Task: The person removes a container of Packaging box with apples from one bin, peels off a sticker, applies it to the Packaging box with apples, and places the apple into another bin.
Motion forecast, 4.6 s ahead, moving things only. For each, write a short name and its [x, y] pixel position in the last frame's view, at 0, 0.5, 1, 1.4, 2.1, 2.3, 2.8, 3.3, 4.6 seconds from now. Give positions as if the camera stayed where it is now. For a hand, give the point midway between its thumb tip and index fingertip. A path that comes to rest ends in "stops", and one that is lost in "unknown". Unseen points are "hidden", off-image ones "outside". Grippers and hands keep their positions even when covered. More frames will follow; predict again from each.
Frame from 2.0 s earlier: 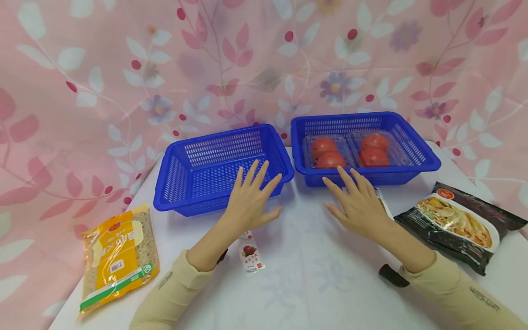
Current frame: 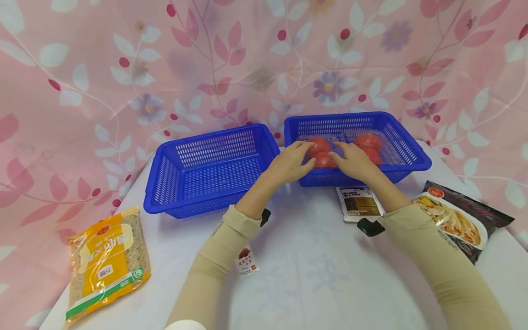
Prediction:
clear plastic box of red apples: [320, 152] [320, 152] [320, 152] [319, 151] [322, 150] [321, 150] [321, 150] [322, 149] [325, 141]
left hand: [313, 152] [316, 153] [315, 154] [318, 153] [321, 151] [323, 152] [324, 152] [325, 152] [328, 138]
right hand: [331, 147] [334, 148] [333, 148] [330, 145] [331, 147] [331, 147] [330, 147] [328, 146] [335, 133]

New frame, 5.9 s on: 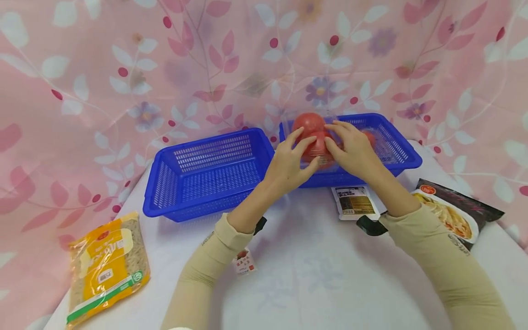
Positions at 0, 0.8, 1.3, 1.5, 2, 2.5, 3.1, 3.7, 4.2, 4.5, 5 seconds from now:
clear plastic box of red apples: [311, 139] [304, 175] [302, 202] [300, 210] [298, 227] [297, 234] stops
white sticker backing strip: [243, 258] [243, 258] [243, 258] [243, 258] [243, 258] [243, 258] [243, 258] [243, 258] [243, 258] [243, 258] [239, 246]
left hand: [316, 149] [305, 196] [302, 230] [300, 237] [296, 255] [296, 261] [297, 257] [253, 233] [232, 231] [232, 228] [238, 233]
right hand: [324, 133] [318, 183] [316, 214] [314, 222] [312, 240] [310, 247] [311, 246] [306, 244] [289, 254] [282, 260] [269, 260]

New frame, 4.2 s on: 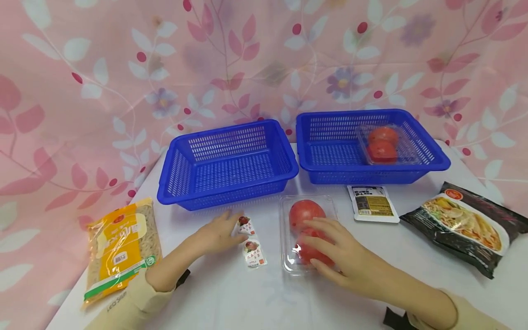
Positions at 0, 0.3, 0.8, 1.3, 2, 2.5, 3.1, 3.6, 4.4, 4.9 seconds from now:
fruit label sticker: [245, 225] [245, 225] [248, 225] [248, 223] [252, 220] [275, 234] [301, 232] [313, 225] [305, 223] [304, 223]
white sticker backing strip: [249, 240] [249, 240] [253, 240] [253, 239] [257, 231] [276, 234] [308, 234] [318, 235] [303, 240] [303, 243]
left hand: [243, 224] [244, 221] [249, 227] [251, 227] [258, 222] [284, 231] [301, 225] [310, 228] [300, 220] [296, 219]
right hand: [302, 253] [294, 258] [281, 258] [282, 254] [284, 247] [278, 234] [302, 228] [314, 222] [311, 221] [309, 220]

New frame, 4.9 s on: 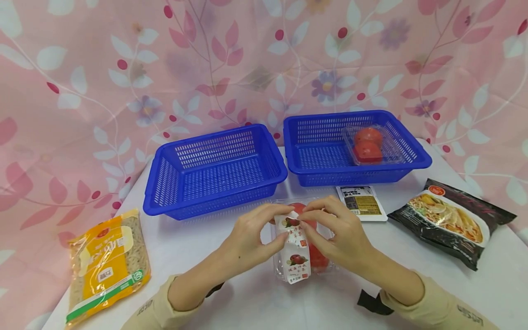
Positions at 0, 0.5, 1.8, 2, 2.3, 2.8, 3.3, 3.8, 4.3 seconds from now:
fruit label sticker: [295, 230] [294, 231] [303, 231] [304, 229] [308, 227] [309, 227] [312, 227] [309, 224] [306, 221]
white sticker backing strip: [295, 249] [293, 250] [275, 254] [261, 264] [258, 267] [252, 268] [242, 264] [240, 274] [240, 274]
left hand: [288, 223] [287, 225] [276, 232] [271, 234] [263, 237] [255, 245] [243, 254] [246, 252] [274, 241]
right hand: [301, 224] [301, 226] [310, 223] [313, 222] [315, 220] [316, 220] [317, 220] [316, 216] [311, 215]

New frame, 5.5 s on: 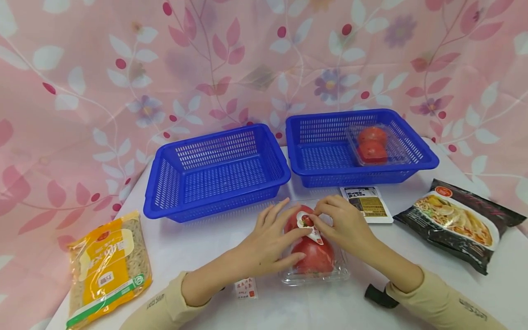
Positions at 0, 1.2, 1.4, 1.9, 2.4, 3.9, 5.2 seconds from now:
left hand: [307, 246] [299, 254] [300, 257] [300, 260] [298, 263] [300, 264] [306, 262]
right hand: [311, 219] [311, 223] [312, 221] [307, 222] [310, 228] [311, 238] [314, 234]

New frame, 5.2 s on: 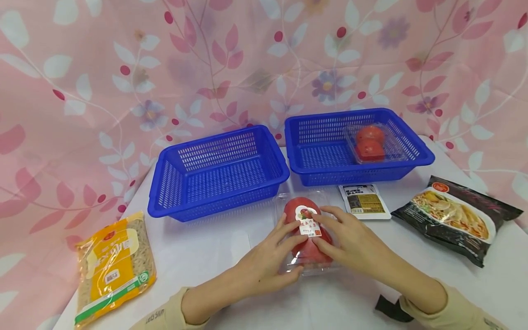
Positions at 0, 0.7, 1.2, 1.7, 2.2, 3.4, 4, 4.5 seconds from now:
clear plastic box of red apples: [307, 232] [298, 221] [283, 203] [260, 191] [232, 178] [194, 166] [193, 174] [198, 177]
fruit label sticker: [308, 222] [299, 210] [286, 194] [261, 180] [231, 167] [189, 153] [189, 163] [195, 170]
left hand: [304, 256] [298, 245] [283, 224] [259, 205] [230, 184] [183, 161] [183, 171] [188, 175]
right hand: [312, 230] [305, 222] [292, 206] [268, 191] [239, 176] [195, 159] [195, 168] [199, 174]

